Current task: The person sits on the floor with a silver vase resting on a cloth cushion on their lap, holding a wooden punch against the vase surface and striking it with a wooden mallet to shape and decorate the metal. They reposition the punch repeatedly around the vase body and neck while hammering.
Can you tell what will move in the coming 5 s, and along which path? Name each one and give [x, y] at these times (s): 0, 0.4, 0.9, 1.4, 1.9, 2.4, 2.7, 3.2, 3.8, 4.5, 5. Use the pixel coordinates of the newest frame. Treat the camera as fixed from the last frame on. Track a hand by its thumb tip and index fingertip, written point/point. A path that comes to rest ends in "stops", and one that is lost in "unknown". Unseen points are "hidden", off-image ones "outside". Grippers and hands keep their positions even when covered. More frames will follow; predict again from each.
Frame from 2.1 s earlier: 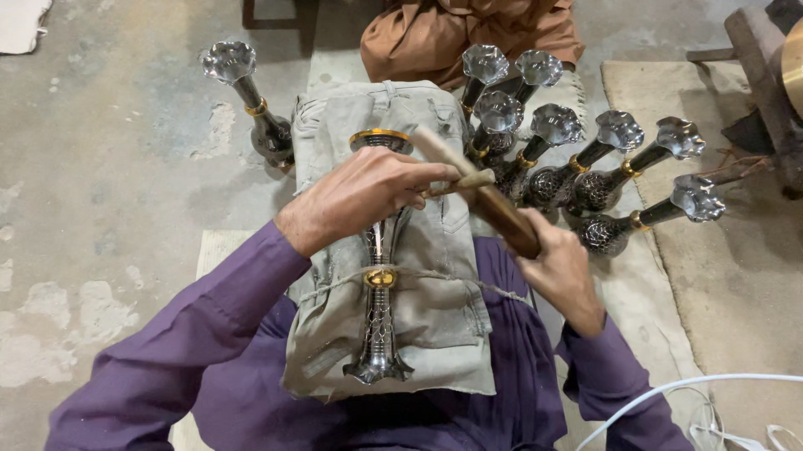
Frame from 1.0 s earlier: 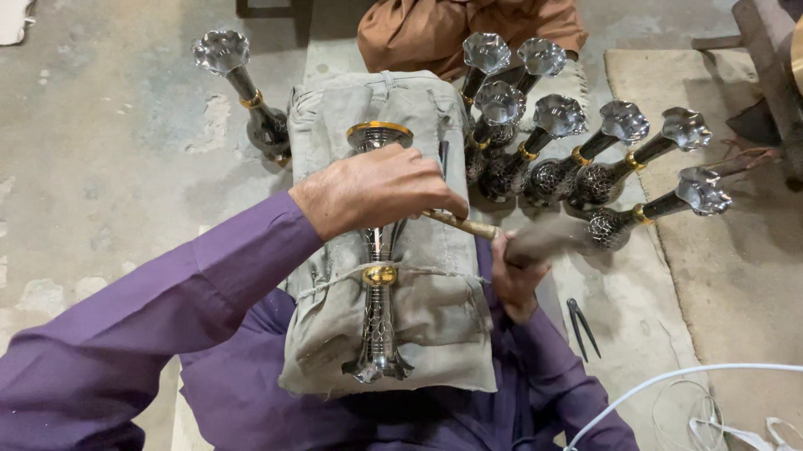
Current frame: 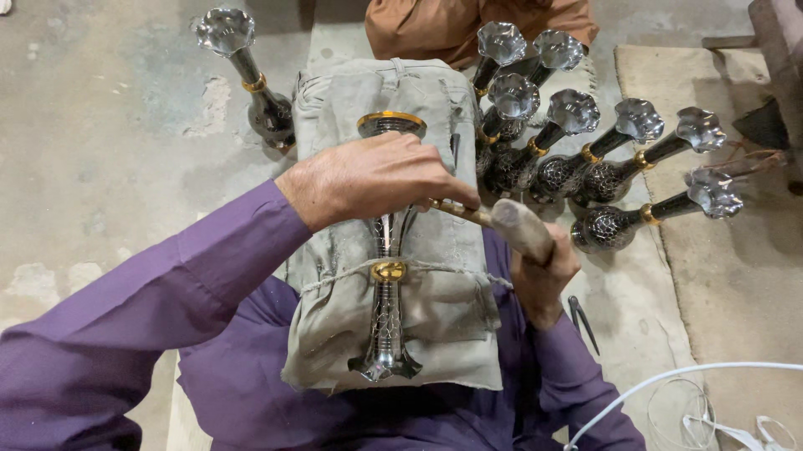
wooden mallet: [523, 232] [556, 237] [528, 158] [583, 98] [495, 96] [497, 78] [502, 125] [486, 188] [536, 174] [608, 180] [546, 198]
slim wooden punch: [462, 210] [472, 211] [464, 179] [431, 158] [423, 164] [418, 160] [428, 162] [457, 171] [465, 180] [467, 185] [472, 197]
left hand: [430, 199]/[477, 196] [432, 194]/[480, 192] [416, 191]/[457, 162] [414, 191]/[428, 137] [405, 193]/[414, 145] [404, 190]/[408, 144] [413, 199]/[425, 151] [424, 199]/[455, 152] [423, 193]/[464, 164] [426, 197]/[469, 168] [430, 195]/[477, 179]
right hand: [519, 228]/[531, 233] [518, 229]/[537, 229] [534, 214]/[550, 205] [547, 191]/[577, 161] [566, 177]/[569, 96] [568, 169]/[556, 86] [577, 196]/[581, 115] [530, 248]/[527, 182] [560, 231]/[576, 191] [562, 236]/[585, 221] [554, 242]/[577, 214]

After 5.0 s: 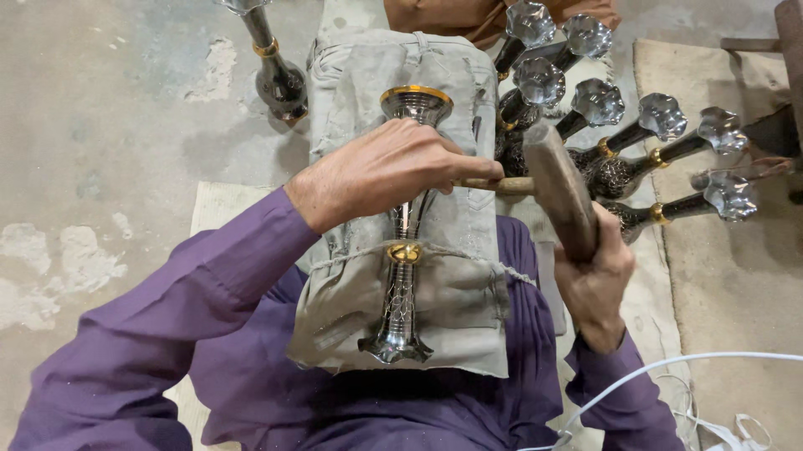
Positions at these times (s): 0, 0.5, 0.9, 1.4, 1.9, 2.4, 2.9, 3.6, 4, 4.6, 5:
wooden mallet: [561, 190] [563, 211] [550, 217] [563, 182] [605, 132] [514, 125] [536, 125] [615, 156] [569, 172] [616, 223] [613, 297]
slim wooden punch: [492, 184] [492, 202] [482, 195] [481, 179] [456, 162] [431, 155] [435, 143] [489, 150] [499, 160] [492, 188] [486, 202]
left hand: [449, 178]/[499, 166] [450, 189]/[500, 185] [440, 184]/[497, 175] [434, 183]/[479, 159] [425, 183]/[450, 146] [418, 180]/[421, 133] [421, 172]/[425, 123] [445, 168]/[496, 128] [454, 172]/[502, 141] [455, 181]/[504, 171] [451, 181]/[496, 181]
right hand: [564, 235]/[592, 208] [561, 240]/[570, 234] [562, 233]/[573, 238] [582, 212]/[601, 188] [645, 193]/[703, 124] [628, 157]/[595, 79] [633, 186]/[606, 111] [551, 225]/[588, 188] [555, 231]/[585, 202] [545, 237]/[567, 225] [545, 235]/[564, 227]

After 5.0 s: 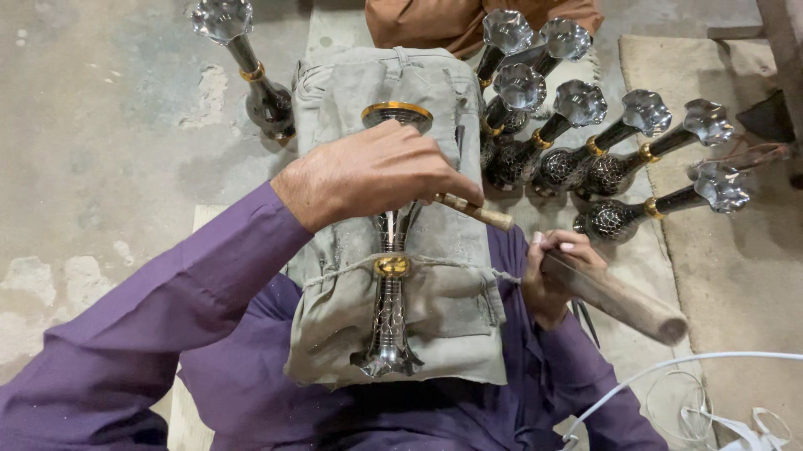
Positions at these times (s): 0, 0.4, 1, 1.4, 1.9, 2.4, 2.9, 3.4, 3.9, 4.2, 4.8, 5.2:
wooden mallet: [612, 296] [501, 212] [550, 179] [614, 128] [604, 75] [618, 180] [561, 108] [469, 99] [436, 76] [480, 128] [584, 107] [566, 141]
slim wooden punch: [473, 209] [480, 174] [477, 169] [465, 146] [430, 121] [387, 124] [394, 154] [386, 153] [384, 156] [402, 160] [430, 168] [443, 174]
left hand: [437, 191]/[481, 188] [435, 177]/[482, 159] [431, 175]/[475, 152] [429, 172]/[462, 124] [420, 167]/[423, 109] [398, 170]/[383, 102] [395, 183]/[394, 134] [391, 184]/[385, 136] [395, 186]/[384, 141] [398, 189]/[396, 147] [417, 199]/[428, 153] [423, 199]/[440, 159]
right hand: [540, 236]/[558, 228] [528, 252]/[533, 205] [559, 234]/[580, 203] [571, 196]/[603, 155] [609, 156]/[613, 93] [488, 236]/[515, 204] [567, 201]/[600, 140] [582, 139]/[565, 56] [549, 153]/[524, 52] [584, 173]/[559, 111] [582, 186]/[605, 126] [585, 200]/[613, 149]

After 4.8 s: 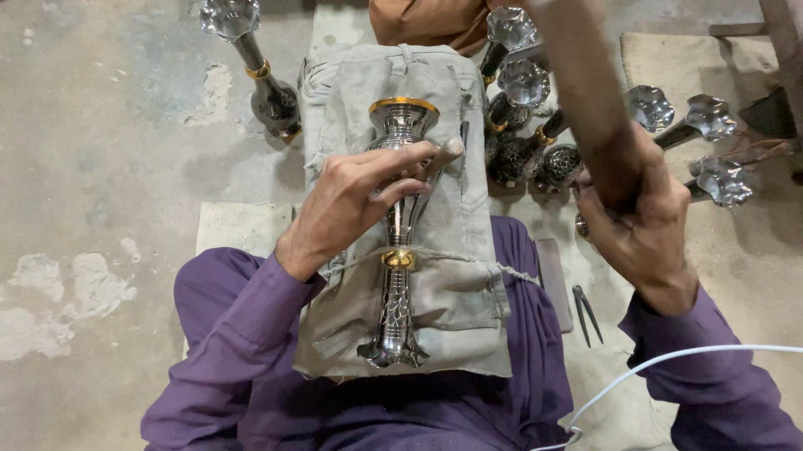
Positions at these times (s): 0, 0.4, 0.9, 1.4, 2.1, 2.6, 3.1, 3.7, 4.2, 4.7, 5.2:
wooden mallet: [590, 100] [571, 134] [638, 163] [531, 184] [522, 148] [486, 117] [463, 106] [532, 104] [511, 148] [532, 145] [561, 168]
slim wooden punch: [437, 162] [450, 167] [459, 187] [463, 195] [443, 170] [407, 158] [396, 156] [409, 145] [442, 163] [452, 162] [467, 181]
left hand: [424, 192]/[435, 147] [430, 193]/[447, 153] [432, 205]/[462, 168] [431, 202]/[466, 176] [419, 198]/[435, 154] [409, 187]/[401, 138] [408, 186]/[390, 145] [416, 193]/[404, 136] [424, 200]/[436, 148] [429, 198]/[445, 147] [427, 204]/[463, 167]
right hand: [587, 179]/[610, 119] [590, 193]/[619, 142] [572, 215]/[599, 188] [577, 214]/[588, 189] [584, 193]/[602, 154] [599, 143]/[548, 85] [593, 127]/[520, 64] [578, 180]/[577, 111] [579, 203]/[566, 139] [581, 193]/[588, 135] [573, 213]/[598, 170]

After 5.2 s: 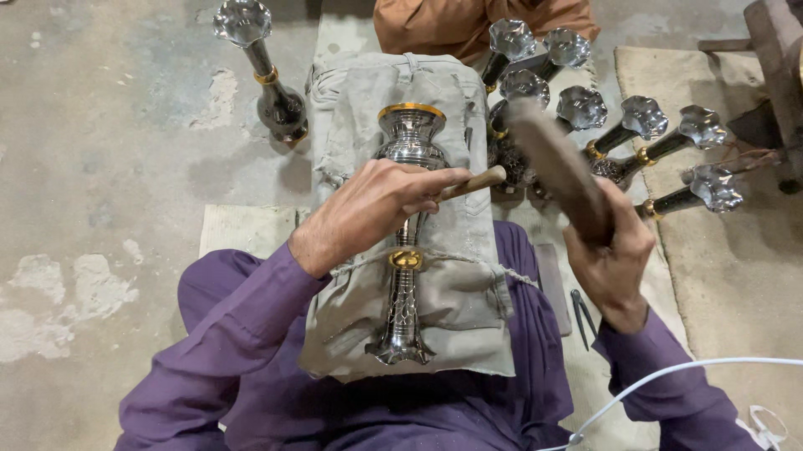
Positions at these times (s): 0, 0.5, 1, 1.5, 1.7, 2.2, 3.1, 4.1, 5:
wooden mallet: [561, 173] [604, 235] [607, 274] [598, 147] [568, 157] [516, 141] [471, 112] [477, 66] [490, 99]
slim wooden punch: [470, 184] [472, 214] [468, 228] [454, 186] [454, 188] [442, 174] [413, 165] [382, 205] [428, 285]
left hand: [432, 207]/[467, 171] [439, 211]/[482, 196] [429, 218]/[476, 210] [425, 215]/[453, 169] [424, 213]/[453, 171] [423, 211]/[434, 159] [414, 202]/[404, 150] [406, 237]/[388, 191] [433, 302]/[435, 263]
right hand: [572, 217]/[596, 175] [564, 234]/[576, 240] [566, 232]/[596, 224] [604, 215]/[639, 172] [605, 206]/[619, 150] [611, 171]/[575, 115] [580, 140]/[523, 70] [511, 143]/[531, 93] [460, 144]/[464, 121]

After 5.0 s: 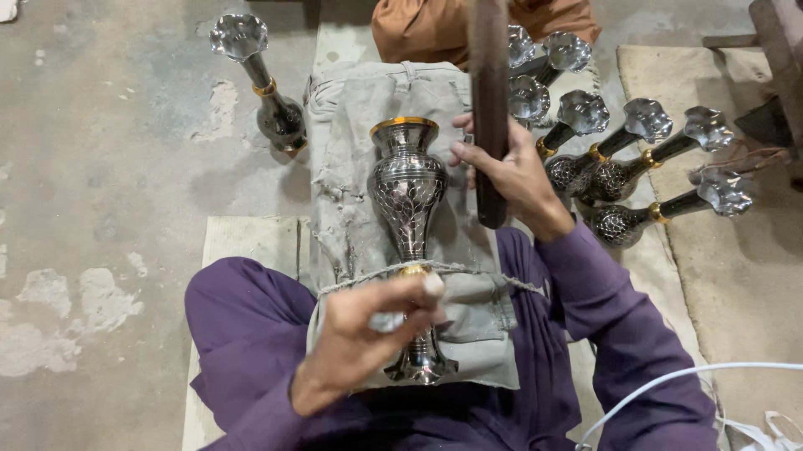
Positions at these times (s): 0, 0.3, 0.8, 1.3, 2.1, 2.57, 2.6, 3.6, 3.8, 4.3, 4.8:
wooden mallet: [489, 106] [608, 158] [615, 163] [570, 176] [602, 201] [589, 245] [597, 242] [586, 271] [564, 243] [632, 239] [618, 186]
slim wooden punch: [429, 298] [438, 185] [472, 185] [473, 188] [484, 210] [485, 226] [485, 226] [482, 250] [480, 244] [482, 235] [463, 207]
left hand: [434, 315]/[436, 276] [433, 226]/[432, 171] [438, 217]/[469, 174] [440, 217]/[472, 172] [436, 221]/[486, 195] [450, 230]/[496, 205] [450, 230]/[496, 205] [443, 235]/[491, 230] [446, 242]/[491, 228] [442, 233]/[485, 217] [431, 230]/[459, 189]
right hand: [461, 152]/[464, 128] [474, 229]/[494, 215] [543, 235]/[556, 215] [572, 234]/[592, 187] [552, 266]/[567, 236] [547, 271]/[567, 260] [549, 270]/[571, 259] [553, 271]/[565, 264] [568, 270]/[581, 251] [587, 244]/[600, 235] [601, 228]/[624, 208]

